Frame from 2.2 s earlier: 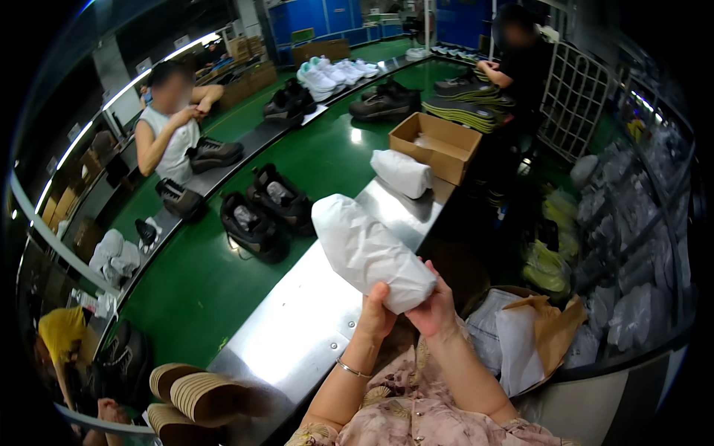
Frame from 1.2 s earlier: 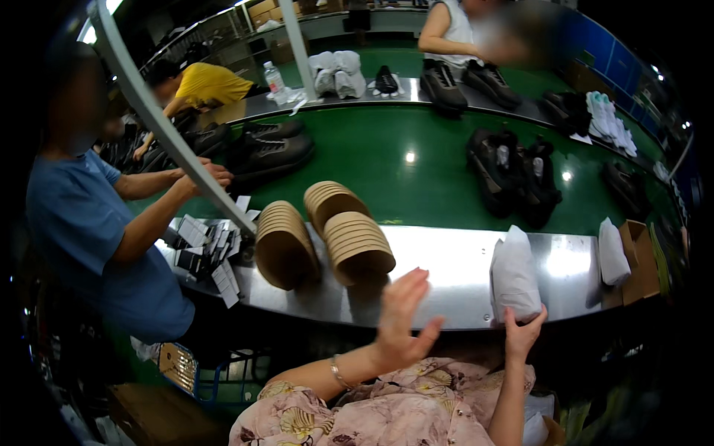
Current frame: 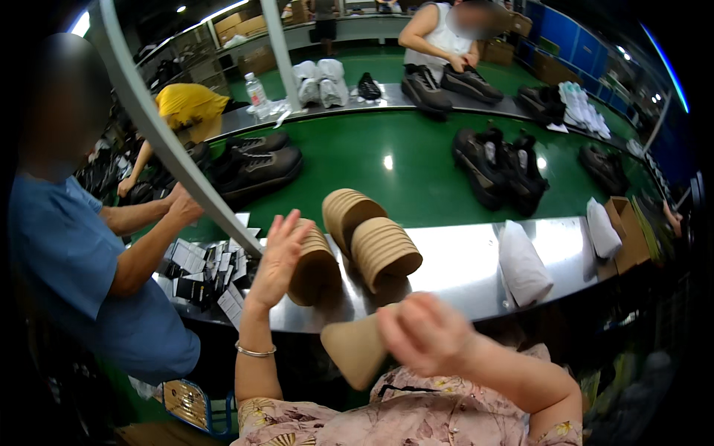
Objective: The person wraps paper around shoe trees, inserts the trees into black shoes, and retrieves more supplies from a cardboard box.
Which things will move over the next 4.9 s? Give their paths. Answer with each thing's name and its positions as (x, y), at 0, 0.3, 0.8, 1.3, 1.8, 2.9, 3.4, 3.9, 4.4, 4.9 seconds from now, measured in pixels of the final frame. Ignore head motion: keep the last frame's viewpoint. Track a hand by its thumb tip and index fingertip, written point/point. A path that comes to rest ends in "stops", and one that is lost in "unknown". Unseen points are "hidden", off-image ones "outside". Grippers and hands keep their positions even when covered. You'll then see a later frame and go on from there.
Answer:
brown cardboard shoe tree: (363, 346) (511, 337) (530, 356) (528, 359) (556, 362) (574, 309) (580, 308) (588, 293) (579, 318) (585, 298)
sheet of white wrapping paper: (545, 422) (545, 422) (545, 422) (524, 423) (576, 417) (569, 364) (595, 318) (601, 301) (594, 318) (591, 312)
left hand: (298, 247)/(309, 225) (433, 309)/(442, 266) (560, 339)/(557, 354) (557, 345)/(552, 356) (564, 368)/(565, 368) (563, 344)/(569, 341) (592, 291)/(589, 296) (584, 308)/(588, 306) (597, 307)/(597, 314) (606, 298)/(602, 307)
right hand: (398, 328)/(392, 313) (564, 307)/(582, 293) (556, 403)/(562, 401) (528, 432)/(524, 434) (578, 386)/(577, 390) (575, 325)/(609, 302) (574, 326)/(614, 299) (582, 298)/(623, 297) (608, 335)/(600, 325) (609, 311)/(601, 316)

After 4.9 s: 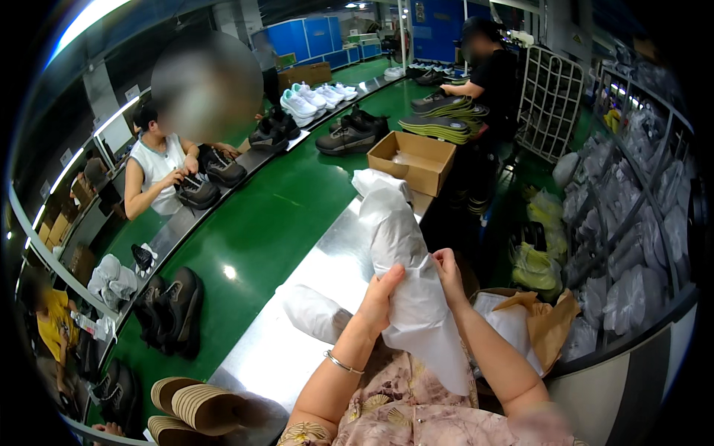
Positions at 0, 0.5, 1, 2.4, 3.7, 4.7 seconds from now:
brown cardboard shoe tree: (404, 262) (385, 240) (357, 246) (334, 254) (440, 188) (510, 206)
sheet of white wrapping paper: (408, 279) (385, 243) (360, 251) (334, 254) (440, 188) (510, 206)
black and gray shoe: (347, 138) (347, 138) (347, 138) (347, 138) (347, 138) (335, 155)
left hand: (396, 266)/(414, 264) (382, 245)/(393, 240) (322, 247)/(378, 229) (323, 256)/(343, 239) (384, 192)/(383, 193) (372, 138)/(366, 142)
right hand: (430, 253)/(431, 260) (414, 298)/(423, 250) (417, 271)/(406, 256) (383, 269)/(373, 264) (453, 216)/(476, 203) (517, 216)/(527, 214)

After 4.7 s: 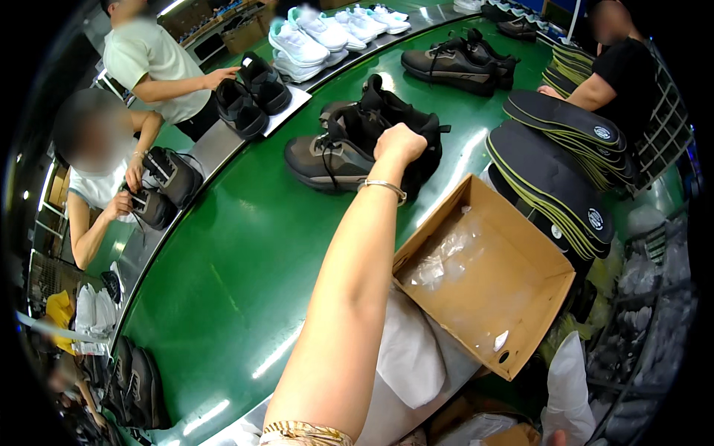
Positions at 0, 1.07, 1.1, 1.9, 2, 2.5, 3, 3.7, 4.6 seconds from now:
brown cardboard shoe tree: (569, 390) outside outside (339, 408) (336, 410) (233, 373) (220, 324) hidden hidden
sheet of white wrapping paper: (569, 390) outside outside (314, 431) (312, 433) (217, 396) (209, 339) hidden (205, 343)
black and gray shoe: (340, 159) (213, 343) (211, 346) (206, 364) stops
black and gray shoe: (379, 120) (237, 336) (237, 341) (255, 324) (262, 319) (235, 316) (221, 323) (241, 317) (221, 334)
left hand: (417, 138)/(404, 138) (245, 346)/(240, 327) (243, 344)/(237, 325) (217, 247)/(216, 244) (219, 247)/(213, 242) (227, 310)/(202, 281) (211, 292)/(213, 280) (211, 294)/(217, 292) (175, 373)/(162, 352)
right hand: (556, 432)/(573, 418) outside outside outside/(409, 429) outside/(406, 432) (253, 383)/(256, 363) (234, 343)/(225, 313) (240, 301)/(239, 289) outside

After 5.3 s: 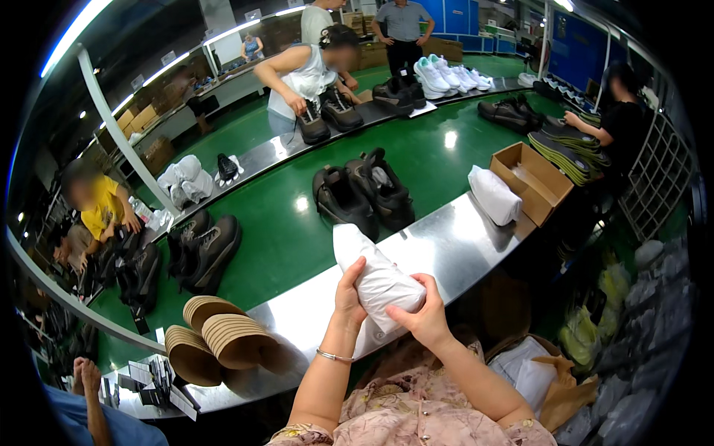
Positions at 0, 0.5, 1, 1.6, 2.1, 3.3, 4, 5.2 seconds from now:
shoe tree wrapped in white paper: (377, 279) (359, 215) (338, 196) (329, 198) hidden (377, 154) stops
shoe tree wrapped in white paper: (494, 195) (494, 195) (494, 195) (494, 195) (494, 195) (497, 197) (498, 206) (498, 209)
black and gray shoe: (343, 201) (343, 201) (340, 217) (337, 216) (332, 213) (383, 168) (383, 168) (349, 174)
left hand: (362, 258)/(377, 256) (333, 197)/(349, 203) (331, 182)/(330, 181) (328, 182)/(331, 183) (323, 185)/(324, 186) (369, 207)/(351, 193) (420, 276)/(412, 254) (393, 203)/(379, 176)
right hand: (387, 311)/(410, 278) (369, 233)/(397, 206) (355, 202)/(358, 179) (338, 212)/(343, 195) (327, 206)/(334, 194) (499, 219)/(523, 209) (506, 228)/(532, 215) (454, 256)/(458, 242)

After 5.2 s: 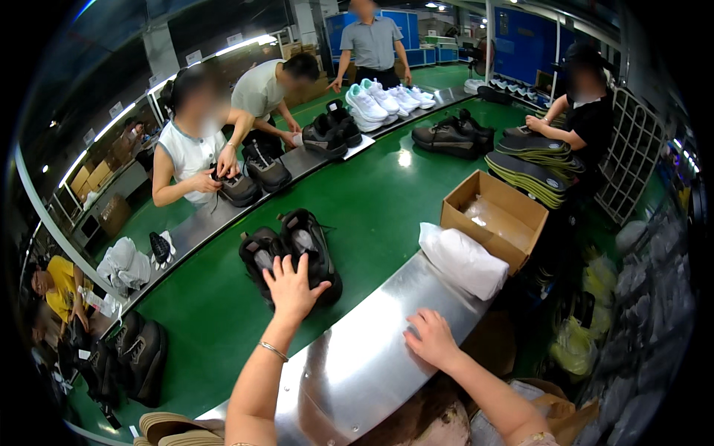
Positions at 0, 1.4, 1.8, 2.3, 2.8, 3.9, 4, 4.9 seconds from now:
black and gray shoe: (266, 263) (251, 287) stops
black and gray shoe: (311, 252) (287, 275) stops
pair of black and gray shoes: (331, 132) (332, 140) (344, 132) (419, 178) (427, 177) (418, 171) stops
left hand: (326, 284)/(303, 256) (314, 344)/(309, 324) (318, 347)/(309, 322) (321, 330)/(300, 312) (321, 333)/(298, 318) (283, 304)/(263, 289) (280, 304)/(261, 289) (299, 313)/(277, 297)
right hand: (408, 336)/(411, 319) (336, 137)/(343, 129) (359, 132)/(366, 126) (443, 182)/(444, 170) (453, 179)/(453, 167) outside outside outside

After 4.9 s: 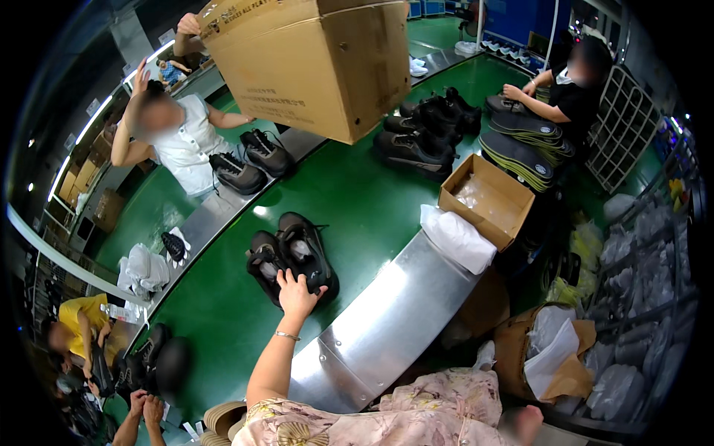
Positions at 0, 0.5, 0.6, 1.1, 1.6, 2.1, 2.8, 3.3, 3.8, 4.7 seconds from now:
large cardboard box of shoe trees: (312, 65) (312, 65) (312, 65) (336, 106) (368, 124) (416, 111) (628, 408) (598, 351) (551, 373) (530, 352)
left hand: (324, 289)/(303, 278) (324, 311)/(313, 296) (323, 294)/(311, 285) (312, 244)/(328, 251) (299, 227)/(322, 214) (336, 230)/(362, 220) unknown
right hand: (526, 410)/(525, 407) (536, 348)/(537, 342) (536, 317)/(537, 311) (519, 11)/outside (508, 5)/(523, 42) unknown

